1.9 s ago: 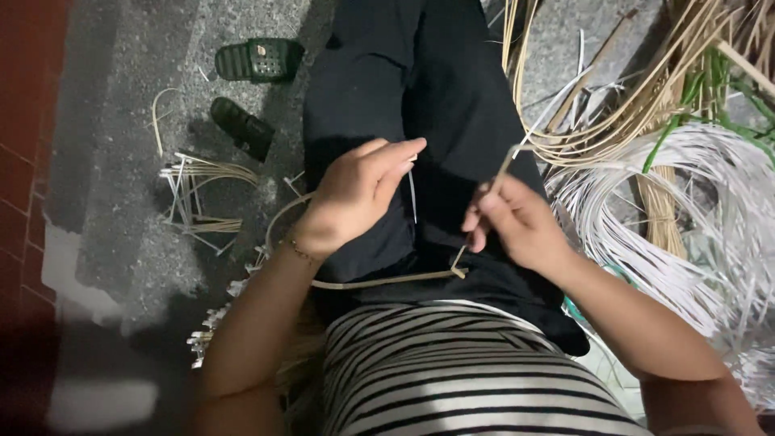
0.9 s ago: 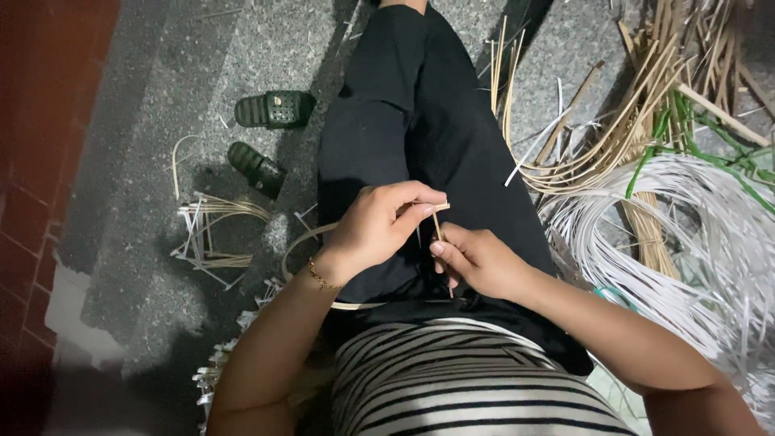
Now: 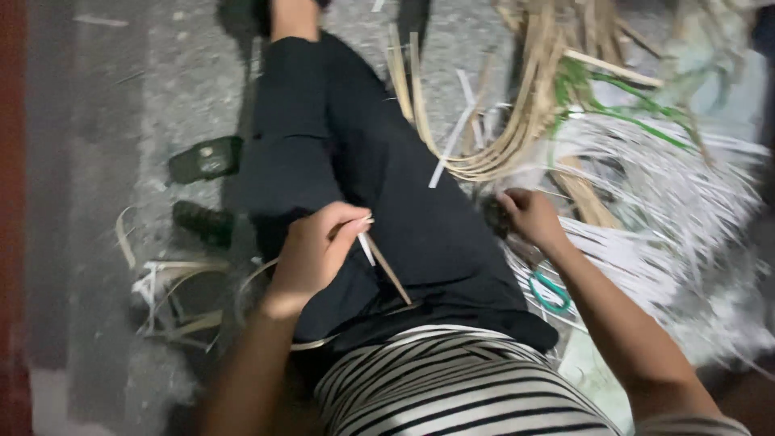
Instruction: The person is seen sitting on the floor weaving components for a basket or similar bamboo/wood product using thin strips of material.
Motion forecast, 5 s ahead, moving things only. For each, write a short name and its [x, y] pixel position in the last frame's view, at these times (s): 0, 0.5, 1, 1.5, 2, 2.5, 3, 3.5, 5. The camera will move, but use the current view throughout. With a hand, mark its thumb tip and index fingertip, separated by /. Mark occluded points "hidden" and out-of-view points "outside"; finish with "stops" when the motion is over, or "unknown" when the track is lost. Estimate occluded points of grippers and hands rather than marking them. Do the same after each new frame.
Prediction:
U-shaped bamboo frame: [240, 294] [227, 331] [240, 330] [252, 314] [248, 312] [227, 322] [218, 325] [216, 329] [205, 326]
short bamboo strip with bent ends: [386, 266] [383, 266] [440, 86] hidden hidden hidden hidden hidden hidden
short bamboo strip with bent ends: hidden hidden hidden hidden hidden [647, 33] [458, 207] [381, 254] [386, 253]
left hand: [361, 219]/[363, 210] [346, 232]/[343, 204] [341, 239]/[343, 222] [352, 233]/[354, 220] [343, 234]/[344, 224] [330, 222]/[330, 214] [333, 230]/[328, 212] [336, 242]/[332, 221] [342, 230]/[345, 216]
right hand: [496, 198]/[495, 201] [377, 253]/[372, 210] [414, 149]/[435, 99] [581, 47]/[581, 42] [600, 32]/[605, 35] [651, 53]/[654, 51] [477, 221]/[452, 194] [386, 266]/[362, 240] [381, 253]/[385, 256]

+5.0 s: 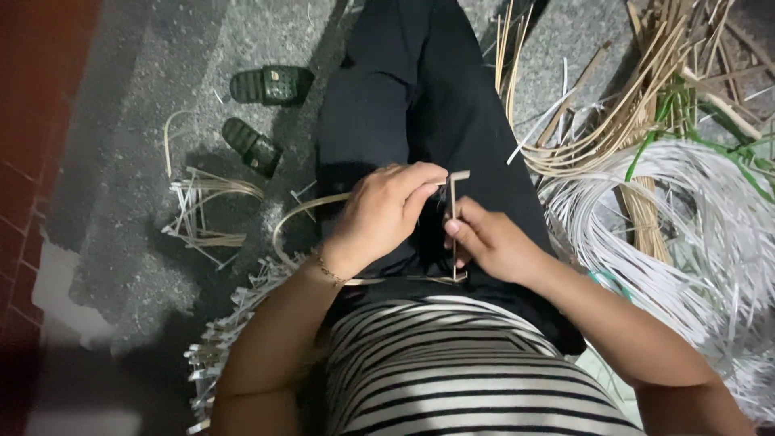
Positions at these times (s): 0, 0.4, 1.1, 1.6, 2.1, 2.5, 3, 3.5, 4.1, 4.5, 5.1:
U-shaped bamboo frame: [275, 239] [277, 239] [310, 215] [313, 214] [313, 216] [309, 219] [291, 230] stops
short bamboo strip with bent ends: [454, 226] [447, 232] [455, 240] [461, 238] [462, 238] [478, 228] [443, 222] [452, 219] [449, 222] [450, 224] [455, 228]
long white binding strip: hidden hidden hidden hidden hidden [582, 122] [503, 105] [490, 115] outside outside [472, 30]
left hand: [434, 187]/[441, 174] [439, 182]/[448, 170] [457, 189]/[460, 179] [449, 183]/[452, 171] [450, 182]/[452, 171] [487, 213]/[487, 205] [436, 175]/[438, 171] [444, 165]/[443, 156] [446, 177]/[449, 167] [455, 175]/[447, 164] [458, 180]/[461, 173]
right hand: [450, 224]/[451, 229] [441, 234]/[446, 238] [443, 236]/[446, 232] [593, 236]/[600, 236] [603, 237]/[600, 234] [493, 183]/[488, 179] unknown

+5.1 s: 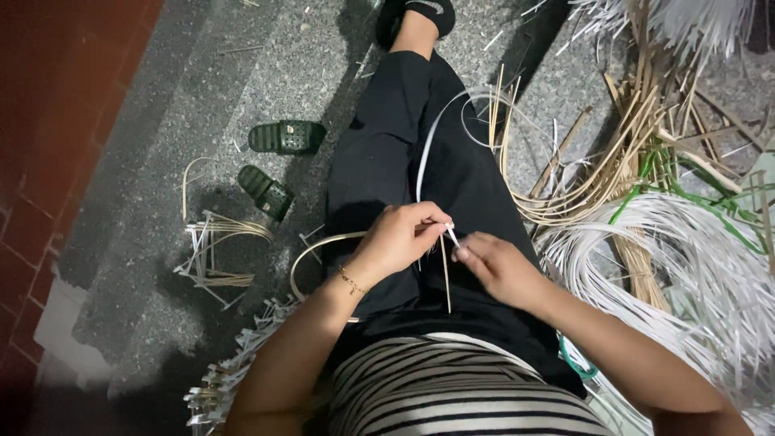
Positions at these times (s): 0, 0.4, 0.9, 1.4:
long white binding strip: [451, 103] [455, 94] [539, 187] [487, 129]
left hand: [446, 227]/[448, 221] [460, 237]/[450, 232] [468, 254]/[455, 250] [444, 231]/[448, 228]
right hand: [460, 256]/[456, 255] [479, 237]/[487, 225] [450, 214]/[463, 213] [458, 243]/[453, 227]

